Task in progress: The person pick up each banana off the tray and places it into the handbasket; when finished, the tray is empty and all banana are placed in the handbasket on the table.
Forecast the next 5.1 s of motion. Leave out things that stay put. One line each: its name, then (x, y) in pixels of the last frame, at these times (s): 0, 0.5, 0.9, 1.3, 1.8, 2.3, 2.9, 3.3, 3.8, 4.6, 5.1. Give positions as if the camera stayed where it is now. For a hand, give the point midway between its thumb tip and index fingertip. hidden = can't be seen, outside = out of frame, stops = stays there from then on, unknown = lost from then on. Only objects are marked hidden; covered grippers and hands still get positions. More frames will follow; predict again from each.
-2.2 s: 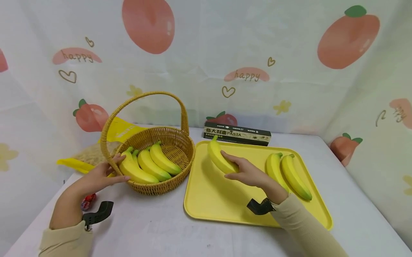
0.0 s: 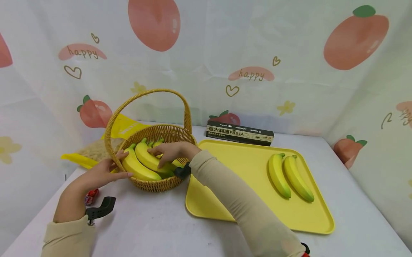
yellow banana with green tips: (277, 176) (277, 176) (277, 176) (277, 176) (277, 176) (277, 176) (277, 176) (277, 176) (273, 173) (266, 168) (259, 163)
right hand: (148, 159) (148, 161) (148, 160) (159, 154) (192, 153) (230, 153) (266, 160) (271, 166) (270, 170) (265, 169) (258, 167)

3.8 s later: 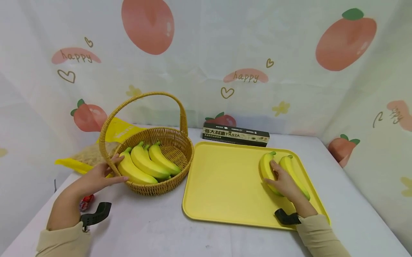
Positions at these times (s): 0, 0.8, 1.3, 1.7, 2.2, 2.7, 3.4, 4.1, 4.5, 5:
yellow banana with green tips: (268, 173) (262, 168) (254, 163) (240, 162) (219, 157) (187, 150) (161, 153) (156, 155) stops
right hand: (266, 170) (261, 170) (254, 168) (242, 167) (220, 163) (191, 154) (161, 151) (153, 156) (152, 153) (181, 146)

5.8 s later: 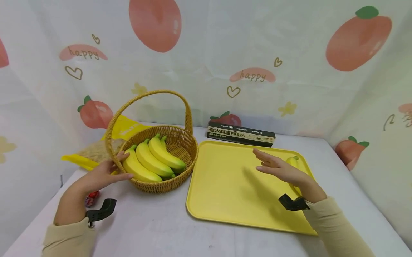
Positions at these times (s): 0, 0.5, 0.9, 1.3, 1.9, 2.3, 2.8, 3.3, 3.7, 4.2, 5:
yellow banana with green tips: (294, 166) (294, 166) (294, 166) (294, 166) (296, 178) (298, 179) (299, 177) (298, 172) (297, 169) (286, 165) (235, 154)
right hand: (254, 159) (280, 163) (301, 164) (306, 170) (302, 175) (300, 176) (299, 176) (298, 175) (293, 173) (280, 168) (237, 162)

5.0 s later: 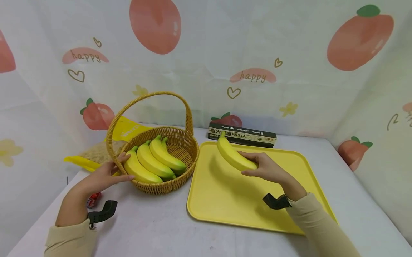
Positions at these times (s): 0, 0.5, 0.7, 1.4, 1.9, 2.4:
yellow banana with green tips: (232, 155) (203, 148) (190, 147) (174, 146) (171, 147) hidden
right hand: (238, 163) (208, 156) (196, 152) (173, 147) (171, 148) unknown

